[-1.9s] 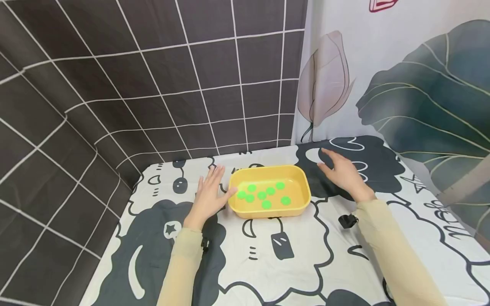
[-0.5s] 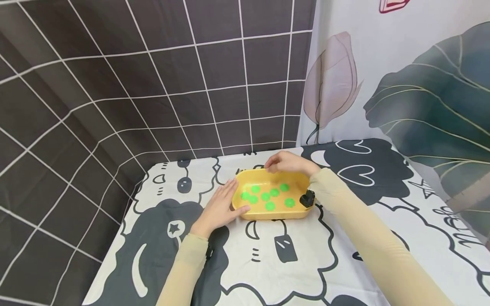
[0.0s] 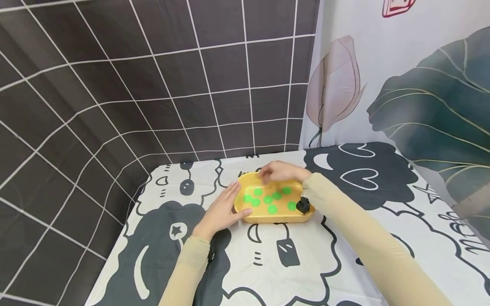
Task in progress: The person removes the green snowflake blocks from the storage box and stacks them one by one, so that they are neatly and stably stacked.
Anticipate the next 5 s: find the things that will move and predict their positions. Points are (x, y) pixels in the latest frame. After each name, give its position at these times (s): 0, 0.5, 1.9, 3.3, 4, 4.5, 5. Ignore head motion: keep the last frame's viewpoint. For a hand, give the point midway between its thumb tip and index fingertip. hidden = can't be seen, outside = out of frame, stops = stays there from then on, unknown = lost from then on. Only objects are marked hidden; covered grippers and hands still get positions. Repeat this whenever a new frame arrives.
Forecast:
green snowflake block: (258, 192) (258, 192) (259, 202) (254, 207) (252, 205) (251, 203) (254, 200)
right hand: (265, 180) (262, 187) (266, 202) (259, 208) (257, 212) (257, 205) (257, 198)

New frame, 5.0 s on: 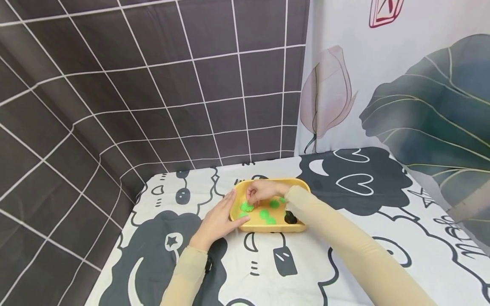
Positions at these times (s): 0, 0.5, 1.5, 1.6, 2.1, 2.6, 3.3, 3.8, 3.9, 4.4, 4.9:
green snowflake block: (250, 207) (259, 189) (309, 166) (313, 167) (334, 181) (338, 188) stops
right hand: (252, 205) (263, 185) (315, 161) (319, 163) (341, 177) (344, 183) (344, 185) (344, 186) (344, 186) (342, 183) (324, 166)

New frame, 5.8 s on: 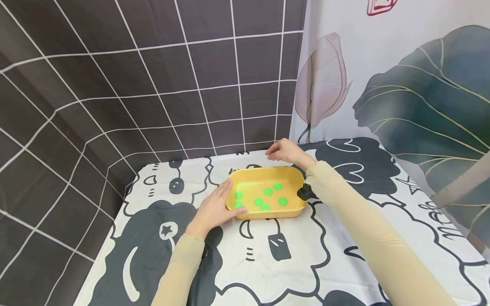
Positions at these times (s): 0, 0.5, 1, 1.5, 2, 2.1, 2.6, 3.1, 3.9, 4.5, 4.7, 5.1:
green snowflake block: (239, 196) (239, 196) (239, 196) (239, 196) (238, 196) (238, 196) (241, 197) (242, 197) (244, 196) (247, 195) stops
right hand: (270, 156) (252, 173) (245, 184) (241, 188) (241, 195) (242, 197) (245, 199) (246, 200) (249, 199) (252, 197) stops

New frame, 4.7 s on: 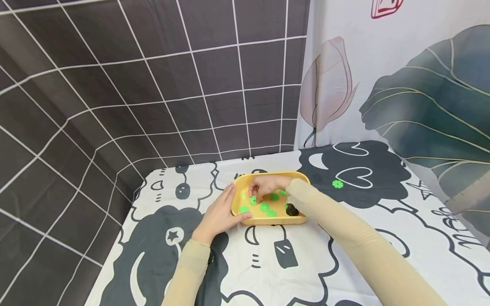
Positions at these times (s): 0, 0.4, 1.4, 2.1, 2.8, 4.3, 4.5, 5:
green snowflake block: (253, 200) (254, 198) (270, 178) (296, 166) (330, 172) (338, 182) stops
right hand: (258, 200) (257, 198) (274, 177) (300, 165) (335, 170) (345, 180) stops

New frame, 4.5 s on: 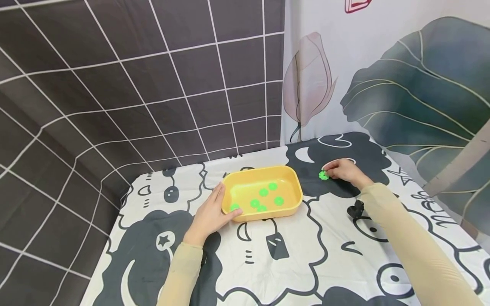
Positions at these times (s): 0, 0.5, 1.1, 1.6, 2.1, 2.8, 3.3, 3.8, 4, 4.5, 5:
right hand: (330, 173) (329, 173) (329, 174) (330, 174) (330, 173) (329, 170) (323, 163) (299, 153) (290, 153) (270, 162) (261, 171)

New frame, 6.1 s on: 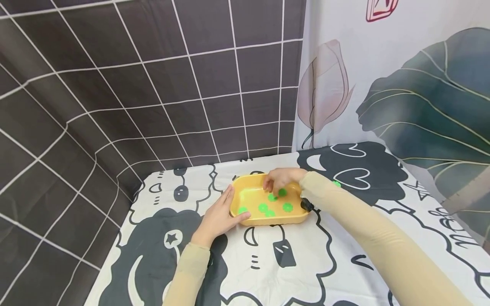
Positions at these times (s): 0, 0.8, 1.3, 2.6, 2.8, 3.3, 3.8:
green snowflake block: (273, 197) (272, 199) (271, 200) (267, 197) (267, 192) (273, 181) (288, 174)
right hand: (274, 194) (276, 201) (276, 202) (273, 197) (273, 192) (279, 181) (293, 174)

